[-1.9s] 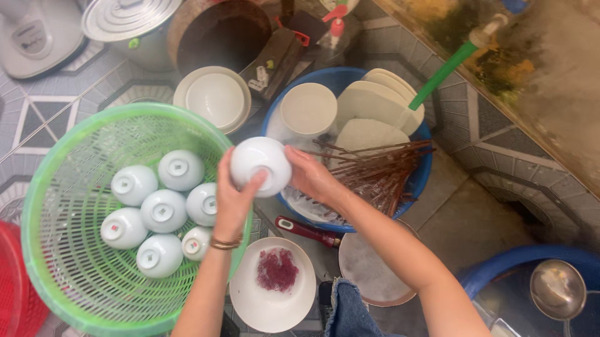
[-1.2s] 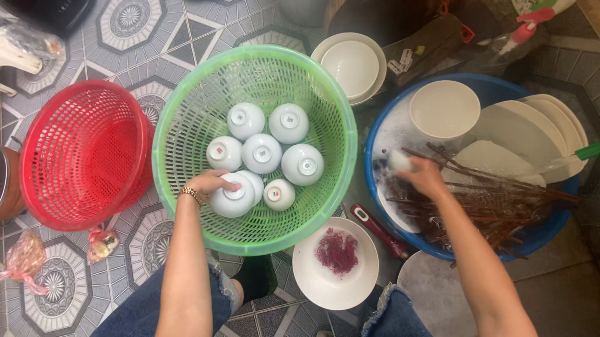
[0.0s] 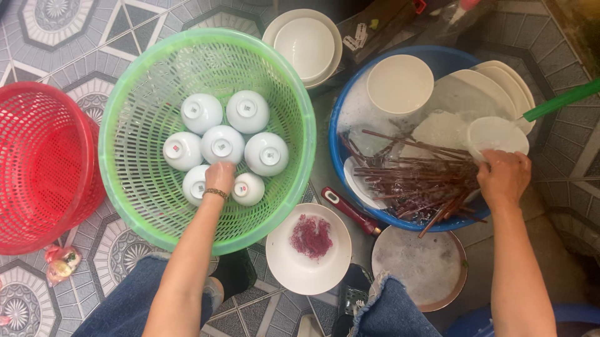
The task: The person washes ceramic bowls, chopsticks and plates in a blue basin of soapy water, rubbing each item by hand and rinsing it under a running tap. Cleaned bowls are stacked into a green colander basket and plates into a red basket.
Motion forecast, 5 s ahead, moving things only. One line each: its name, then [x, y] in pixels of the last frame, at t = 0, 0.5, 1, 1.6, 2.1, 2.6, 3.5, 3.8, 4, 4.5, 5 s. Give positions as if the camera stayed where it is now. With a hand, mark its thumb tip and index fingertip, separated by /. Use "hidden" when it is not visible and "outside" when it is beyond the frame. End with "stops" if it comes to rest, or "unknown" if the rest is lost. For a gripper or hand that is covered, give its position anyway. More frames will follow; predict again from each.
small pale blue-white bowl: [497, 139] [492, 133] [483, 152] [490, 158] [426, 115] [200, 104] [202, 114] stops
small pale blue-white bowl: hidden hidden hidden hidden hidden [364, 140] [422, 130] [471, 138] [509, 136] [469, 148] [477, 142]
left hand: [232, 167]/[235, 167] [276, 172]/[276, 168] [406, 194]/[416, 184] [480, 142]/[475, 142] [386, 94]/[398, 93] [164, 99]/[186, 93] [174, 107]/[191, 118] [192, 109]/[183, 119] [219, 92]/[188, 74] [360, 158]/[363, 140] [367, 178]/[374, 166]
right hand: [479, 159]/[483, 156] [479, 158]/[478, 159] [496, 150]/[493, 137] [519, 165]/[503, 146] [427, 148]/[416, 140] [369, 152]/[368, 153] [454, 135]/[441, 125] [465, 158]/[472, 150] [487, 162]/[487, 153] [479, 155]/[480, 138] [496, 154]/[489, 136]

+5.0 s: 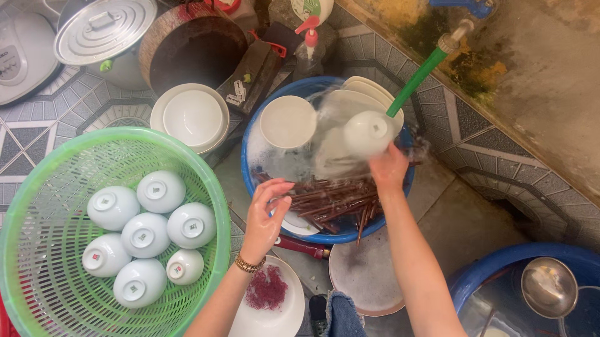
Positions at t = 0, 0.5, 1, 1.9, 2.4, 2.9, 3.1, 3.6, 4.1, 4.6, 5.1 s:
small pale blue-white bowl: [369, 134] [261, 168] [171, 249] [191, 266] [141, 228] [151, 225] [144, 227] stops
small pale blue-white bowl: hidden hidden hidden [290, 164] [287, 156] [379, 124] [384, 121] [378, 130] [292, 159] [122, 222] [110, 254]
left hand: [287, 199]/[290, 187] [273, 184]/[235, 153] [174, 242]/[173, 236] [196, 255]/[187, 261] [131, 224]/[136, 240] [149, 218]/[126, 225] [152, 201]/[112, 191] [208, 197]/[197, 177] [273, 193]/[253, 162] [116, 213]/[112, 208] [86, 240]/[104, 251]
right hand: [391, 136]/[382, 124] [298, 156]/[279, 151] [308, 140]/[307, 138] [299, 172]/[301, 175] [314, 142]/[308, 138] [378, 144]/[379, 135] [387, 142]/[385, 136] [402, 131]/[393, 114] [327, 150]/[307, 147] [324, 139]/[324, 123] [326, 116]/[329, 117]

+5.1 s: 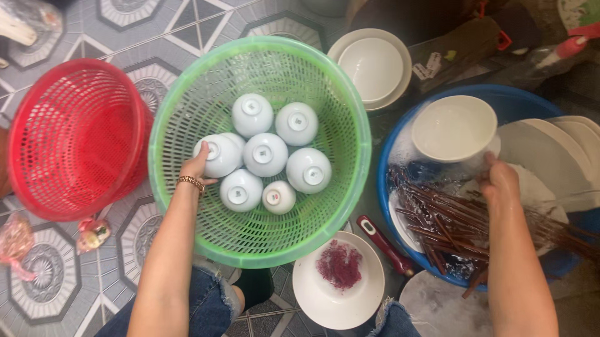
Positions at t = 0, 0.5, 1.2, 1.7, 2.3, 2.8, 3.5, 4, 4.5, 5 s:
small pale blue-white bowl: [217, 155] [227, 148] [223, 153] stops
small pale blue-white bowl: [487, 150] [566, 174] [584, 193] [582, 196] [553, 201] [404, 147] [277, 202] [278, 196] [285, 211] [285, 211]
medium white bowl: [454, 128] [454, 128] [454, 128] [454, 128] [454, 128] [454, 128] [426, 156] [489, 158] [558, 202] [526, 189]
tiny white cup: [278, 197] [278, 197] [288, 178] [322, 137] [328, 138] [335, 140] stops
left hand: [207, 134]/[211, 149] [232, 142]/[212, 136] [297, 191]/[284, 157] [335, 147]/[318, 115] [345, 162]/[348, 139] [395, 166]/[380, 116] [294, 198]/[275, 172] [278, 185]/[270, 168] [368, 183]/[369, 161] [384, 201]/[387, 182]
right hand: [485, 143]/[484, 145] [581, 189]/[579, 186] [559, 211]/[568, 205] [576, 209]/[580, 208] [571, 220]/[560, 202] [434, 173]/[417, 157] [420, 175]/[416, 171] [515, 178]/[508, 157] [524, 225]/[523, 221] [529, 209]/[537, 195]

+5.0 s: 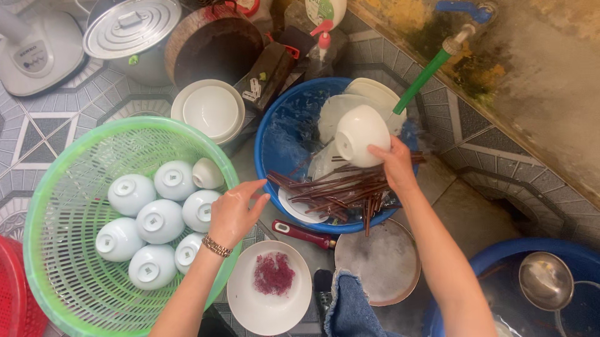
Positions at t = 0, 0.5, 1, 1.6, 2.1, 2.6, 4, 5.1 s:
medium white bowl: [363, 136] [383, 141] [375, 140] [301, 142] [138, 194] [167, 219] [153, 231] [153, 231]
medium white bowl: [210, 110] [210, 110] [210, 110] [210, 110] [210, 110] [210, 110] [309, 140] [358, 134]
left hand: [267, 196]/[264, 182] [267, 206]/[267, 190] [265, 209]/[266, 194] [276, 180]/[237, 140] [118, 193]/[117, 188] [148, 216]/[143, 218] [253, 192]/[237, 172] [277, 201]/[269, 181]
right hand: [372, 148]/[373, 136] [412, 145]/[397, 133] [403, 146]/[389, 131] [337, 131]/[316, 132] [284, 133]/[283, 126] [257, 133]/[249, 124] [312, 140]/[311, 136] [349, 164]/[356, 147]

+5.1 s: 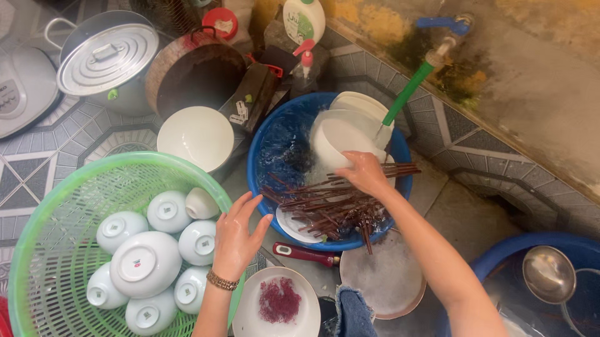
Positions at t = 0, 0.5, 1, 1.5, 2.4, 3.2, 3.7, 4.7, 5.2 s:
medium white bowl: [343, 142] [368, 132] [363, 134] [315, 172] [317, 161] [230, 171] [147, 235] [163, 254] [153, 257]
large bowl with blue flower pattern: [195, 139] [195, 139] [195, 139] [195, 139] [195, 139] [195, 139] [195, 139] [223, 121] [300, 140]
green hose: [408, 94] [408, 94] [408, 94] [408, 94] [394, 97] [404, 91] stops
left hand: [269, 218]/[259, 198] [283, 215]/[275, 195] [290, 222]/[285, 202] [276, 164]/[292, 162] [284, 148]/[296, 148] [184, 177]/[205, 165] [89, 248]/[116, 235] [150, 248]/[130, 259] [138, 245]/[98, 257]
right hand: [338, 172]/[343, 154] [361, 163]/[358, 155] [354, 160]/[354, 149] [356, 161]/[358, 153] [363, 114]/[361, 116] [361, 114]/[362, 113] [297, 129]/[295, 125] [261, 156]/[260, 158] [321, 140]/[316, 133]

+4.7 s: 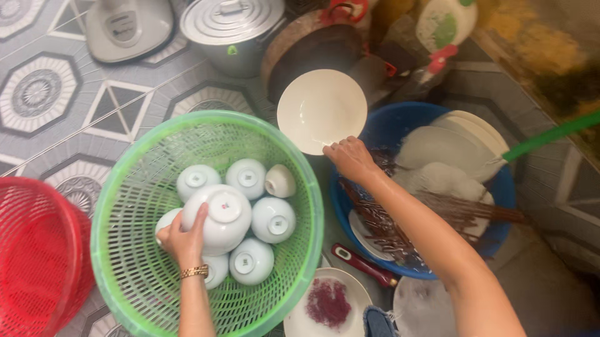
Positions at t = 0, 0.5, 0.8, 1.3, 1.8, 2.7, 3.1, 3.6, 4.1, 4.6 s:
large bowl with blue flower pattern: [322, 111] [397, 154] [389, 155] [377, 159] [385, 158] [467, 167] [455, 169] [471, 160] [415, 189] [374, 181]
green hose: [551, 137] [551, 137] [551, 137] [551, 137] [551, 137] [551, 137] [551, 137] [551, 137] [551, 137] [526, 137]
left hand: [207, 209]/[186, 212] [196, 202]/[160, 201] [251, 196]/[229, 178] [307, 211]/[298, 194] [345, 223]/[339, 203] [377, 251]/[376, 237] [375, 252]/[375, 237] [371, 254]/[372, 242] [356, 177]/[370, 172] [318, 162]/[332, 168]
right hand: [335, 154]/[334, 155] [405, 157]/[400, 147] [388, 152]/[385, 141] [365, 192]/[364, 191] [400, 160]/[393, 151] [436, 202]/[434, 196] [428, 209]/[424, 199] [436, 198]/[430, 190] [421, 203]/[415, 187] [479, 134]/[474, 133]

